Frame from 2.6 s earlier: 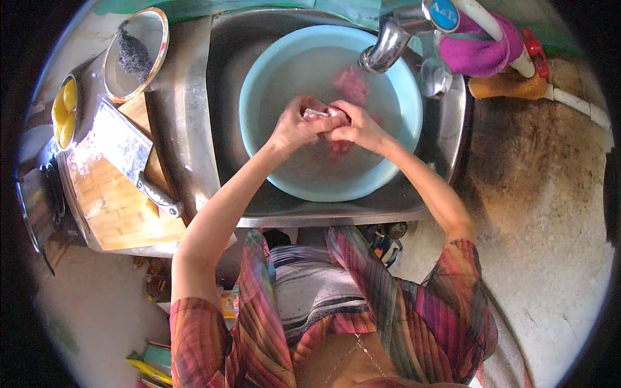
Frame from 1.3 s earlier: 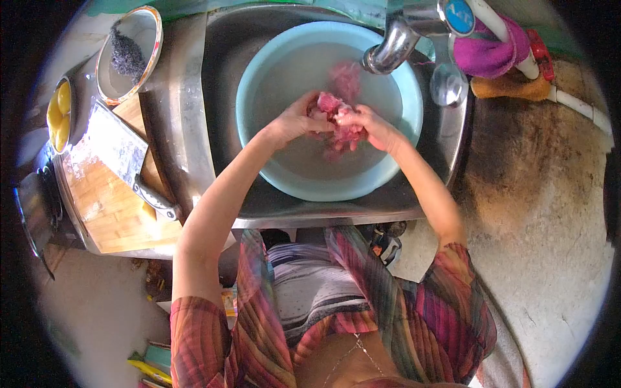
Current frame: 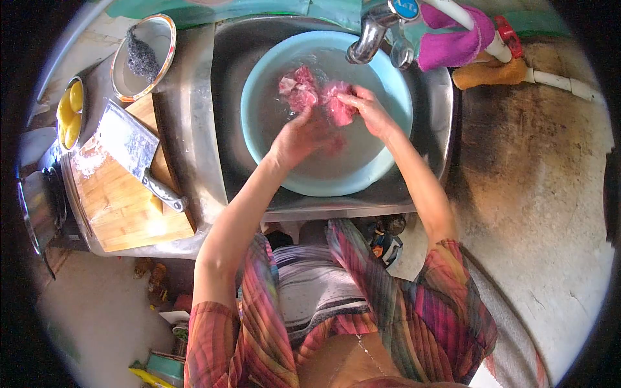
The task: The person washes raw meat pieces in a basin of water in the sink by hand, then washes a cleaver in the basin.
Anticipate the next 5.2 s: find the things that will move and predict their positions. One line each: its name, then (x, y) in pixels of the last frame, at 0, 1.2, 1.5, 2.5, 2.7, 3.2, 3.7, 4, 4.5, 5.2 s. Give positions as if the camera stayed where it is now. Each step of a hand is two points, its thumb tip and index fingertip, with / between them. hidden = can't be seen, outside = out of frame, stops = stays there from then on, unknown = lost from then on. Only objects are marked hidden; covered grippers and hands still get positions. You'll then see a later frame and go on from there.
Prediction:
large raw meat chunk: (299, 89) (299, 89) (299, 89) (299, 89) (299, 89) (299, 89) (294, 110) (289, 117) (281, 122) (284, 121)
raw meat piece: (338, 103) (338, 93) stops
left hand: (310, 110)/(323, 111) (339, 130)/(342, 119) (328, 118)/(337, 115) (326, 111)/(329, 133) (327, 111)/(330, 133) (324, 127)/(325, 127) (279, 106)/(292, 105) (290, 104)/(310, 107) (308, 124)/(315, 119) (319, 134)/(297, 109)
right hand: (339, 95)/(335, 91) (344, 85)/(335, 89) (344, 102)/(351, 88) (325, 122)/(332, 113) (328, 123)/(332, 113) (340, 133)/(339, 109) (293, 109)/(300, 87) (305, 115)/(310, 84) (309, 114)/(312, 86) (316, 129)/(303, 97)

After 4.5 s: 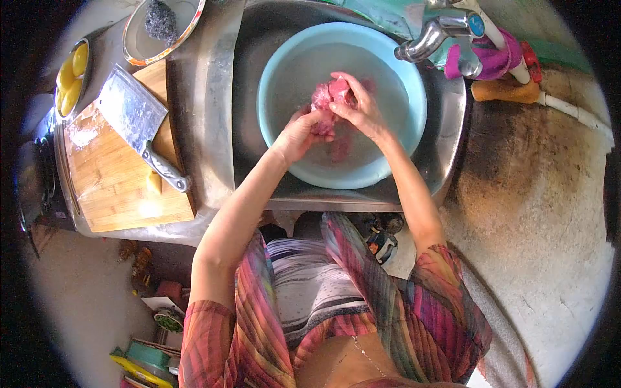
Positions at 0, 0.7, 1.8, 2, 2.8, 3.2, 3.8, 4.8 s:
large raw meat chunk: (328, 103) (327, 104) (330, 104) (327, 111) (325, 117) (335, 110) (319, 100) (315, 118)
left hand: (327, 113)/(333, 109) (336, 125)/(315, 97) (331, 129)/(327, 104) (325, 128)/(320, 104) (322, 127)/(324, 108) (324, 117)/(322, 107) (310, 103)/(310, 101) (316, 110)/(318, 101)
right hand: (331, 103)/(336, 76) (335, 119)/(325, 86) (339, 123)/(325, 98) (334, 127)/(326, 103) (333, 129)/(320, 106) (343, 123)/(335, 102) (330, 95)/(328, 79) (357, 81)/(357, 74)

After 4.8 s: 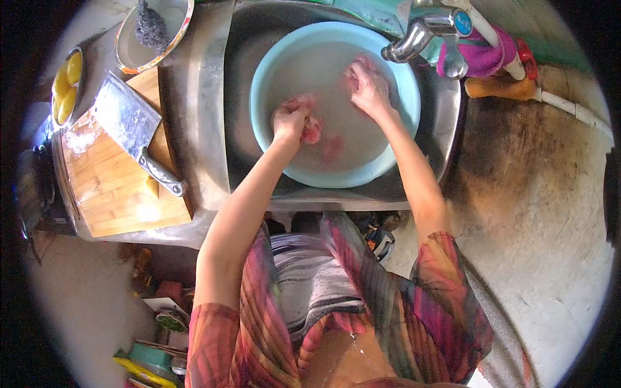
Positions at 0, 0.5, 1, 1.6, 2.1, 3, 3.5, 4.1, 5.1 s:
large raw meat chunk: (306, 120) (320, 128) (319, 115) (317, 119) (316, 113) (320, 115) (311, 117) (305, 126) (310, 114)
left hand: (309, 110)/(312, 101) (329, 123)/(329, 110) (319, 111)/(324, 110) (317, 118)/(317, 121) (311, 104)/(319, 107) (311, 97)/(319, 108) (301, 96)/(313, 113) (302, 101)/(307, 118) (315, 117)/(311, 106)
right hand: (350, 80)/(350, 72) (316, 108)/(311, 101) (323, 104)/(321, 95) (328, 112)/(326, 101) (334, 93)/(331, 78) (314, 114)/(323, 99) (309, 112)/(318, 102) (310, 109)/(316, 112) (313, 110)/(308, 99)

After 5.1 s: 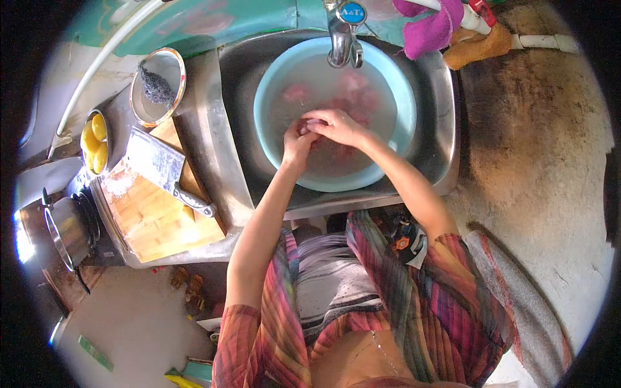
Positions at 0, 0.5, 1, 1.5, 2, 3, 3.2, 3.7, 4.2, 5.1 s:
large raw meat chunk: (310, 128) (309, 135) (300, 131) (298, 124) (299, 122) (294, 123) (293, 121) (309, 128) (313, 102) (313, 102)
left hand: (316, 130)/(312, 120) (313, 120)/(314, 121) (300, 118)/(306, 120) (297, 116)/(306, 119) (299, 116)/(307, 121) (289, 116)/(302, 120) (287, 111)/(300, 113) (316, 135)/(284, 120) (317, 131)/(327, 128) (318, 129)/(325, 128)
right hand: (310, 124)/(305, 115) (314, 132)/(316, 121) (307, 131)/(310, 122) (305, 129)/(310, 121) (305, 129)/(311, 119) (301, 125)/(306, 117) (302, 119)/(307, 106) (347, 129)/(345, 107) (332, 142)/(323, 118) (325, 131)/(332, 119)

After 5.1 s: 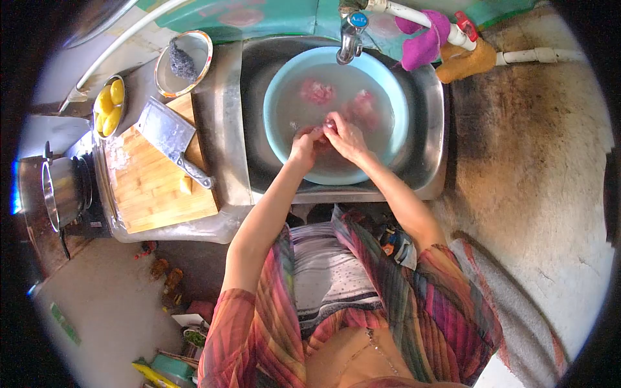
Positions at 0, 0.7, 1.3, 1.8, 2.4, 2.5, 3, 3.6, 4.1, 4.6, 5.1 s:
chrome faucet handle: (358, 47) (358, 47) (358, 47) (358, 47) (358, 47) (358, 47) (358, 47) (358, 47) (358, 47) (373, 47) (358, 49)
left hand: (319, 127)/(325, 128) (302, 117)/(307, 124) (304, 122)/(306, 126) (304, 123)/(307, 127) (303, 118)/(302, 124) (303, 117)/(298, 121) (318, 125)/(325, 130) (312, 128)/(320, 131) (325, 93)/(327, 98) (355, 37)/(368, 42) (356, 77)/(345, 73)
right hand: (325, 128)/(332, 119) (313, 119)/(315, 121) (314, 115)/(313, 127) (313, 115)/(312, 129) (309, 115)/(310, 118) (310, 117)/(318, 103) (342, 122)/(342, 120) (346, 118)/(351, 120) (378, 66)/(387, 48) (367, 53)/(365, 28) (303, 43)/(307, 46)

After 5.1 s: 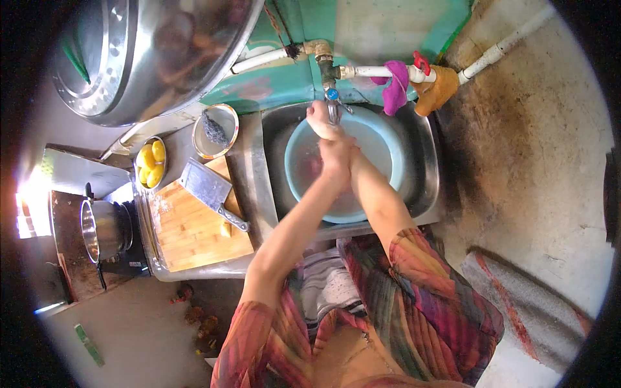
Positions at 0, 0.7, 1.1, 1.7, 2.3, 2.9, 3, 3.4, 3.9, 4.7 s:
steel cleaver: (211, 192) (211, 192) (211, 192) (211, 192) (215, 188) (225, 213) (209, 213) (175, 261) (238, 224) (259, 206)
left hand: (348, 131)/(341, 129) (344, 145)/(346, 131) (324, 144)/(323, 143) (259, 209)/(258, 205) (221, 236)/(212, 228) (170, 189)/(165, 180) (151, 203)/(148, 197) (159, 264)/(156, 259) (167, 258)/(160, 253) (189, 253)/(180, 242)
right hand: (307, 108)/(311, 110) (314, 110)/(315, 116) (346, 121)/(335, 128) (312, 171)/(309, 165) (234, 220)/(235, 205) (236, 256)/(249, 260) (223, 263)/(233, 266) (185, 281)/(197, 283) (244, 256)/(256, 262) (271, 248)/(277, 255)

